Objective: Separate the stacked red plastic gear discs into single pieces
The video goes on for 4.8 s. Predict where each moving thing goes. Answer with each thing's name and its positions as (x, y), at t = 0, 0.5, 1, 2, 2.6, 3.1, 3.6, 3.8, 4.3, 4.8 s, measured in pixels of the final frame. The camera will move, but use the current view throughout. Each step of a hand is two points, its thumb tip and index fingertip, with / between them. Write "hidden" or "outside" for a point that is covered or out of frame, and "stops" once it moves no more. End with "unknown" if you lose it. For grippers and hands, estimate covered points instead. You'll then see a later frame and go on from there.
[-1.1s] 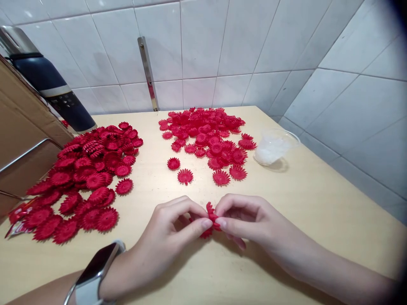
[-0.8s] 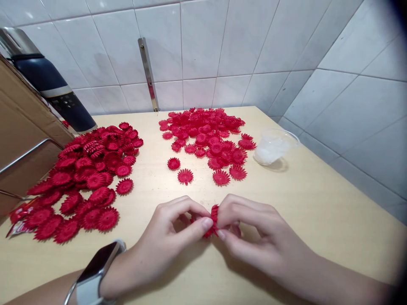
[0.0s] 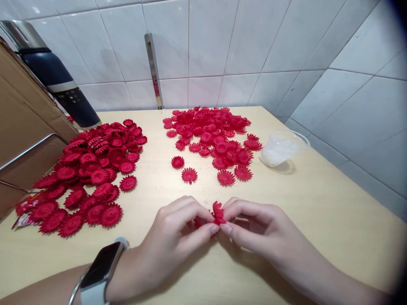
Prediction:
stack of red gear discs: (216, 218) (215, 222) (206, 223) (212, 212) (214, 214) (213, 215) (208, 210) (208, 209) (203, 209) (200, 211)
single red gear disc: hidden hidden (196, 188) (192, 162) stops
single red gear disc: hidden hidden hidden hidden hidden hidden (222, 210) (222, 210) (221, 199) (219, 228)
left hand: (214, 226)/(214, 233) (215, 225)/(219, 238) (190, 187)/(190, 198) (222, 230)/(221, 208) (221, 226)/(222, 219) (221, 225)/(223, 218) (215, 220)/(219, 217) (213, 219)/(217, 214) (210, 213)/(216, 212) (212, 216)/(213, 202)
right hand: (217, 224)/(224, 233) (217, 228)/(224, 233) (248, 171)/(246, 173) (222, 231)/(222, 231) (226, 228)/(225, 234) (226, 214)/(230, 224) (226, 201)/(232, 213) (228, 201)/(233, 212) (230, 197)/(235, 207) (229, 234)/(233, 242)

